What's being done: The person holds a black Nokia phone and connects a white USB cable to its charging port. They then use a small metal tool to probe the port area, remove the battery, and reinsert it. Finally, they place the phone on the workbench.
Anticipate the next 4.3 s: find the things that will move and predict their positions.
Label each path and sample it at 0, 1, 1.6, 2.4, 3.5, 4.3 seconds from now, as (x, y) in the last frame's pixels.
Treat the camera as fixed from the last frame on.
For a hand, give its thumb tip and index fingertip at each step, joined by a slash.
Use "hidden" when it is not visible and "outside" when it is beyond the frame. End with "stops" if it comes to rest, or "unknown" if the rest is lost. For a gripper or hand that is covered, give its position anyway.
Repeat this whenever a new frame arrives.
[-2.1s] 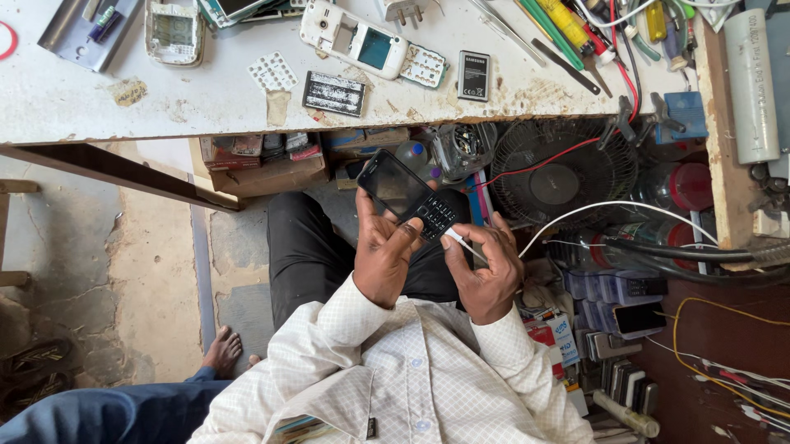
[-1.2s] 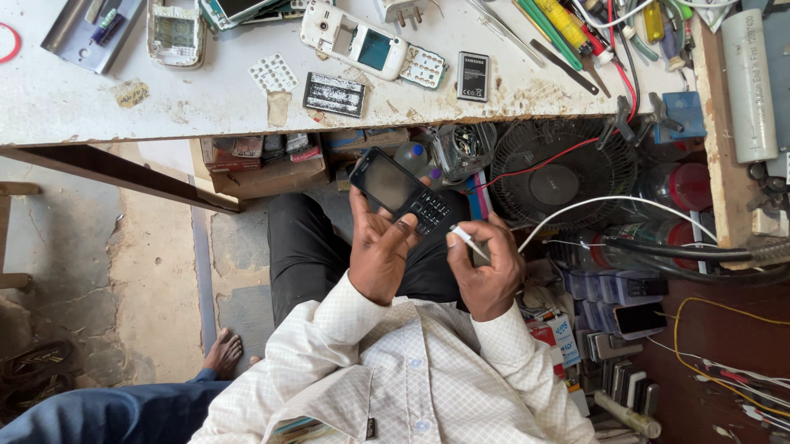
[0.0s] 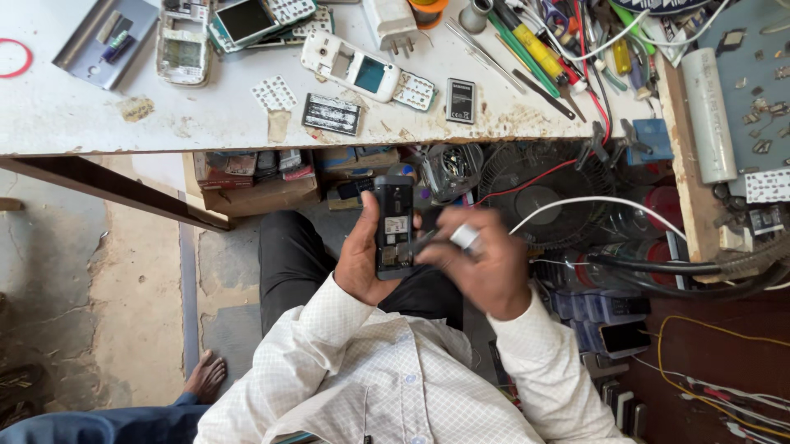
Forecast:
black Nokia phone: (395, 227) (358, 148) (364, 152) (391, 228) (343, 213) (344, 218)
white USB cable: (574, 200) (603, 182) (572, 194) (587, 247) (576, 264) (571, 276)
black phone battery: (423, 242) (516, 106) stops
worn battery with scuffed label: (331, 115) (331, 115) (333, 116) (449, 233) hidden hidden
left hand: (362, 196)/(409, 192) (336, 175)/(337, 99) (336, 163)/(347, 106) (429, 243)/(399, 180) (394, 231)/(347, 164) (394, 236)/(348, 168)
right hand: (432, 246)/(453, 216) (493, 170)/(512, 146) (402, 181)/(412, 141) (446, 235)/(453, 227) outside/(601, 434) (614, 434)/(571, 403)

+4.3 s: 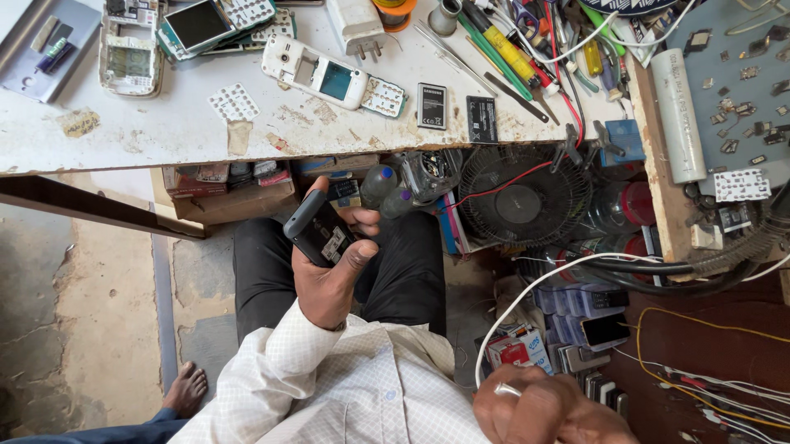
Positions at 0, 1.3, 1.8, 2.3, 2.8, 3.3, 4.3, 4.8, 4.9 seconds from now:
black Nokia phone: (321, 231) (343, 234) (362, 237) (331, 226) (334, 228) (339, 238) (374, 239) (385, 241) (371, 237)
white USB cable: (537, 282) (563, 232) (567, 236) (527, 268) (534, 281) (521, 275) (560, 235) (568, 216) (501, 252)
black phone battery: (481, 118) (454, 208) (435, 243) (457, 294) (483, 354) (511, 418) (418, 271) (431, 269) (419, 263)
left hand: (370, 247)/(323, 181) (397, 254)/(345, 186) (410, 253)/(370, 187) (383, 240)/(338, 177) (385, 244)/(342, 179) (386, 255)/(351, 187) (410, 263)/(395, 202) (418, 263)/(409, 217) (410, 256)/(394, 206)
right hand: (579, 429)/(539, 405) (470, 223)/(482, 201) (444, 244)/(449, 237) (506, 399)/(510, 398) (527, 366)/(546, 383) (492, 347)/(498, 342) (454, 218)/(453, 176) (427, 216)/(406, 205) (462, 143)/(467, 123)

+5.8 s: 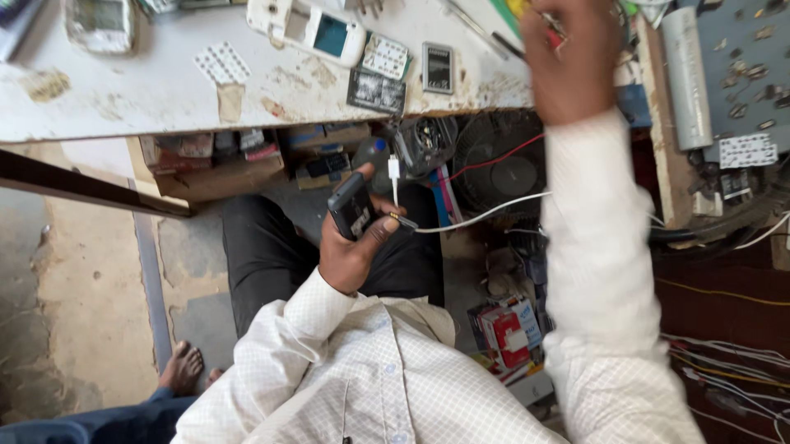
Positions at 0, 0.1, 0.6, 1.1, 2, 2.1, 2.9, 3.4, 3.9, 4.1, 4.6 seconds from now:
black Nokia phone: (352, 207) (348, 207) (355, 207) (381, 214) (389, 211) (389, 211) (395, 210) (394, 208) (392, 207) (392, 206) (381, 203)
white USB cable: (500, 207) (495, 209) (524, 200) (557, 195) (543, 201) (543, 201) (548, 200) stops
black phone battery: (405, 222) (401, 222) (407, 226) (422, 235) (423, 230) stops
thin brass tool: (554, 27) (522, 95) (439, 266) (485, 219) (442, 219) (440, 219) (448, 215) (448, 218) (446, 218) (448, 218) (458, 216)
left hand: (394, 223)/(367, 170) (392, 222)/(363, 169) (396, 225)/(372, 169) (413, 235)/(400, 181) (418, 233)/(406, 178) (419, 233)/(407, 178) (421, 233)/(412, 176) (422, 232)/(411, 175) (421, 231)/(410, 173) (421, 231)/(410, 174) (416, 227)/(401, 170)
right hand: (518, 31)/(520, 37) (525, 138)/(528, 126) (435, 244)/(440, 245) (484, 226)/(484, 210) (433, 224)/(437, 211) (432, 225)/(437, 212) (439, 222)/(443, 206) (435, 223)/(442, 211) (434, 222)/(442, 210) (434, 222)/(443, 210) (440, 224)/(447, 206)

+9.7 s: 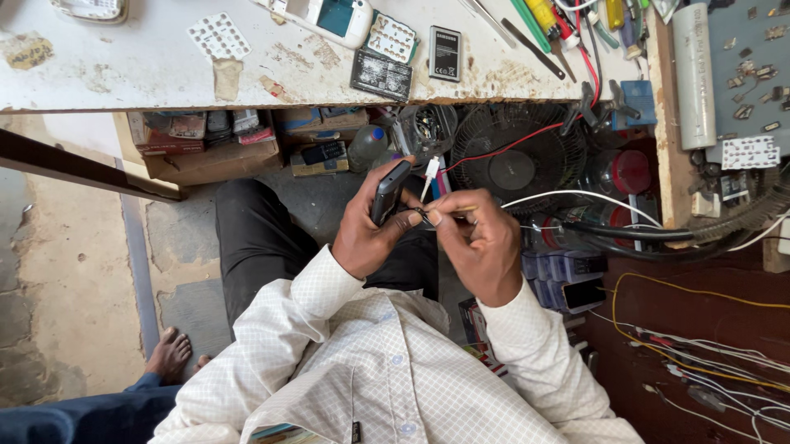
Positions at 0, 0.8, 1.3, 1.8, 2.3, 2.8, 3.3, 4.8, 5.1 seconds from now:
black Nokia phone: (390, 192) (392, 192) (374, 188) (356, 189) (358, 189) (367, 191) (363, 209) (332, 183) (331, 197)
white USB cable: (553, 192) (559, 191) (484, 217) (547, 189) (539, 200) (490, 239) (535, 205) (528, 224) (532, 225)
black phone battery: (425, 217) (427, 217) (420, 216) (408, 206) (415, 206) (500, 103) (477, 53) stops
thin brass tool: (448, 213) (448, 205) (466, 132) (487, 50) (487, 50) (487, 50) hidden hidden hidden
left hand: (419, 219)/(409, 160) (419, 218)/(409, 158) (413, 210)/(395, 154) (397, 198)/(371, 146) (373, 182)/(381, 142) (339, 180)/(388, 147) (329, 205)/(385, 159) (280, 186)/(310, 152) (310, 226)/(267, 154)
right hand: (439, 212)/(446, 204) (437, 210)/(443, 201) (509, 117)/(516, 82) (422, 211)/(440, 182) (421, 219)/(430, 210) (508, 115)/(521, 107) (446, 145)/(451, 139) (397, 217)/(382, 229) (403, 227)/(387, 243)

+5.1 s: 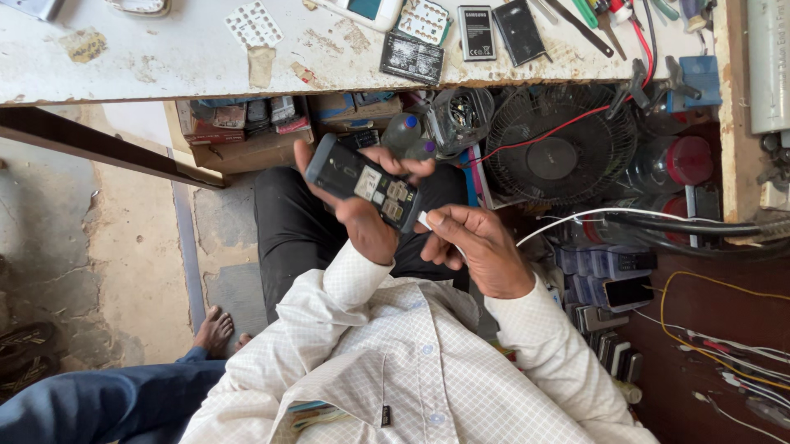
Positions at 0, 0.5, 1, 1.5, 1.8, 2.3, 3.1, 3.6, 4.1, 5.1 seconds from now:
black Nokia phone: (364, 184) (360, 192) (357, 192) (372, 184) (376, 181) (384, 190) (410, 219) (415, 226) stops
white USB cable: (574, 216) (577, 215) (578, 217) (620, 201) (542, 200) (545, 169) (562, 193) stops
metal tweezers: (543, 12) (543, 12) (543, 12) (543, 12) (543, 12) outside (453, 179) stops
left hand: (343, 212)/(304, 141) (349, 243)/(297, 153) (348, 233)/(293, 150) (408, 210)/(345, 134) (421, 208)/(333, 122) (430, 215)/(381, 149) (453, 235)/(410, 188) (458, 232)/(419, 197) (459, 231)/(420, 196) (460, 236)/(419, 203)
right hand: (436, 216)/(420, 232) (437, 224)/(423, 239) (435, 227)/(419, 241) (453, 202)/(437, 211) outside outside (453, 188)/(470, 175) (448, 186)/(466, 177) stops

